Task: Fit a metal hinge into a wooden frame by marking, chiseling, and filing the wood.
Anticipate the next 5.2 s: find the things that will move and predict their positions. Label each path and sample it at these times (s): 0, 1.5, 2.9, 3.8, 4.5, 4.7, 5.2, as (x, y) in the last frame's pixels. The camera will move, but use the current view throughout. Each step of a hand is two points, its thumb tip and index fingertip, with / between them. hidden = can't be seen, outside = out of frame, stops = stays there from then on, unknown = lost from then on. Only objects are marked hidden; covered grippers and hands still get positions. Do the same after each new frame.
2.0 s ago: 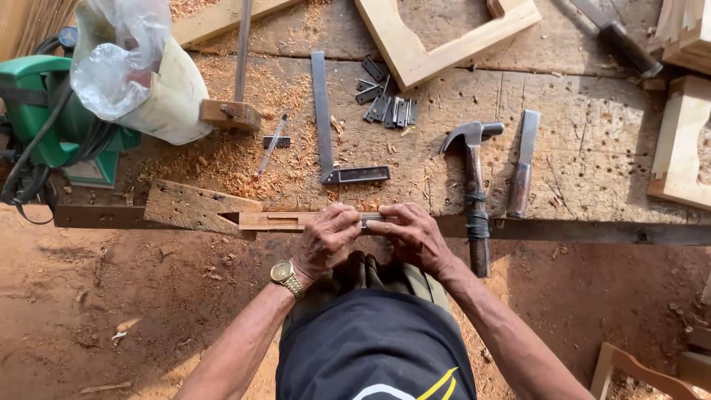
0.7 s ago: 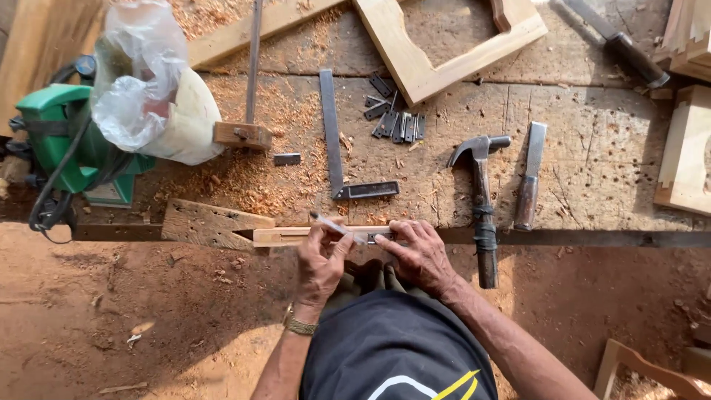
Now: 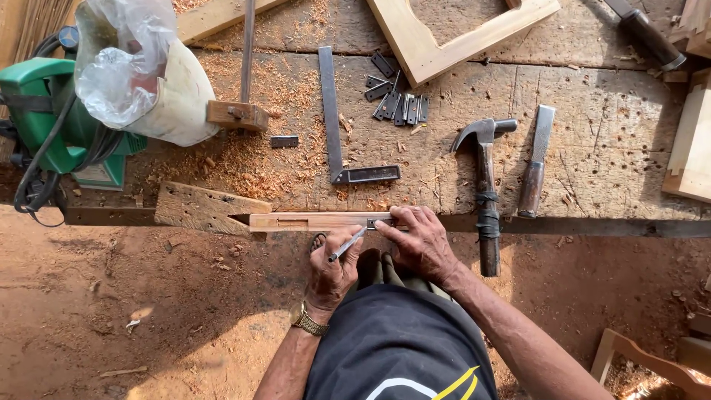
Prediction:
white ballpoint pen: (348, 243) (344, 243) (288, 187) hidden (422, 259) (380, 255) (380, 246)
small dark metal hinge: (378, 224) (375, 225) (437, 168) stops
steel try square: (332, 136) (332, 136) (336, 133) (353, 173) (358, 200) (360, 191) (365, 187)
left hand: (364, 238)/(354, 241) (358, 236)/(351, 236) (302, 198)/(293, 192) (354, 228)/(355, 227) (357, 266)/(361, 244) (347, 242)/(363, 235) (335, 243)/(366, 226)
right hand: (395, 233)/(379, 227) (391, 234)/(378, 226) (356, 198)/(353, 175) (377, 245)/(371, 225) (437, 245)/(433, 246) (363, 245)/(365, 246) (360, 237)/(362, 230)

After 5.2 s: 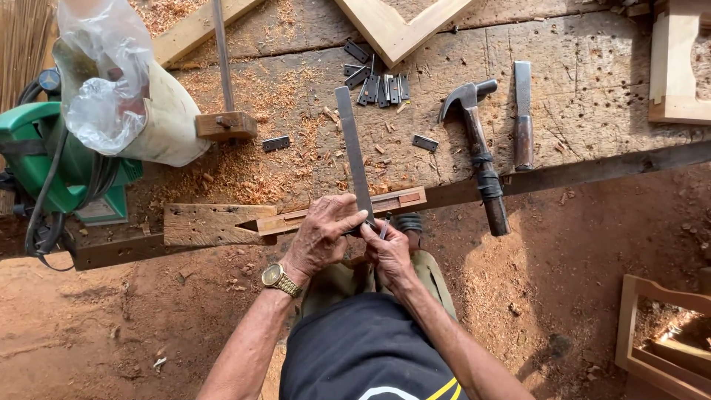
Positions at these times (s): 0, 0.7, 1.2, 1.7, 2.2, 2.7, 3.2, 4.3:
white ballpoint pen: (384, 229) (383, 226) (392, 228) (390, 227) (391, 225) (395, 226) (406, 158) (362, 141)
steel try square: (358, 172) (356, 168) (355, 168) (351, 169) (351, 168) (351, 168) (340, 175) (295, 135)
wood-handled chisel: (523, 116) (523, 116) (523, 116) (523, 116) (523, 116) (523, 116) (523, 116) (460, 254)
left hand: (339, 235)/(366, 212) (341, 234)/(369, 209) (338, 231)/(370, 208) (339, 233)/(360, 215) (333, 236)/(360, 215) (334, 236)/(360, 214) (325, 222)/(338, 217) (472, 241)/(483, 208)
right hand: (363, 225)/(363, 219) (363, 225)/(362, 220) (361, 232)/(373, 225) (386, 224)/(375, 209) (376, 215)/(376, 211) (376, 222)/(377, 221) (406, 160)/(403, 149) (526, 232)/(500, 240)

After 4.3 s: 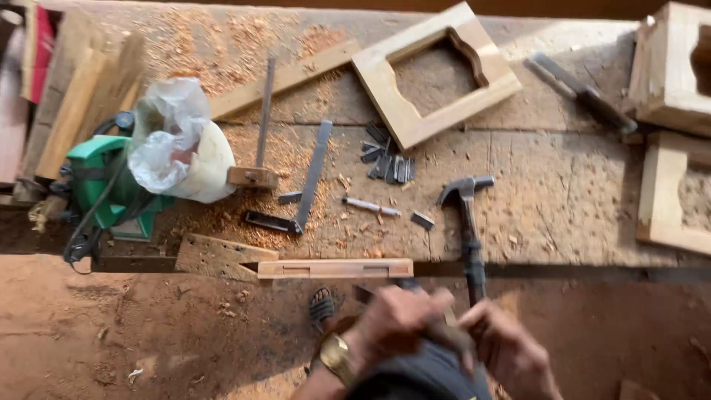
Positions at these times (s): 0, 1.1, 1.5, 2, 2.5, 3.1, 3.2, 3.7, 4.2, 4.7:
wood-handled chisel: (428, 323) (398, 293) (412, 303) (424, 278) (411, 233) (408, 228) (408, 227) (407, 227) (400, 230) (398, 249)
left hand: (437, 315)/(449, 287) (441, 306)/(433, 303) (453, 333)/(437, 339) (441, 323)/(443, 298) (436, 251)/(411, 255) (435, 245)/(404, 250) (435, 245)/(403, 250) (434, 243)/(404, 248) (426, 239)/(402, 250) (423, 257)/(401, 263)
right hand: (492, 313)/(468, 316) (372, 286)/(396, 269) (371, 289)/(386, 274) (379, 298)/(385, 290) (365, 279)/(367, 271) (366, 274)/(368, 268) (366, 274)/(368, 268) (368, 273)/(369, 271) (388, 271)/(395, 268) (468, 246)/(477, 238)

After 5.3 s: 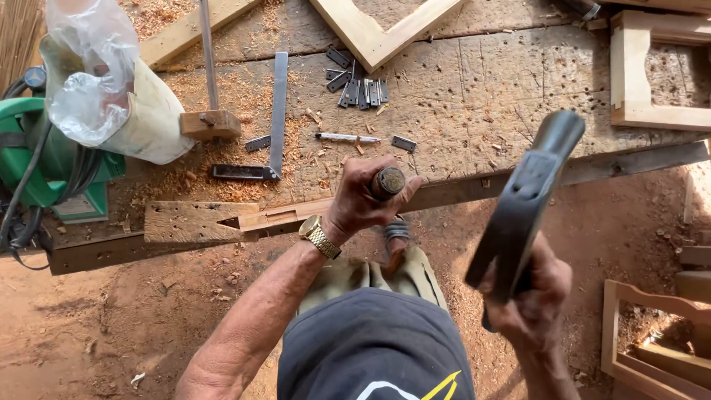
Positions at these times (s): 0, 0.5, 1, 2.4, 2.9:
wood-handled chisel: (386, 184) (375, 186) (383, 186) hidden (337, 142)
claw hammer: (520, 222) (438, 209) (471, 223) (448, 199) (495, 136)
left hand: (419, 185)/(394, 190) (410, 201)/(395, 193) (415, 186)/(396, 187) (390, 197)/(390, 182) (367, 141)/(366, 150)
right hand: (482, 263)/(492, 242) (435, 253)/(459, 248) (455, 256)/(475, 252) (439, 250)/(458, 243) (478, 158)/(495, 151)

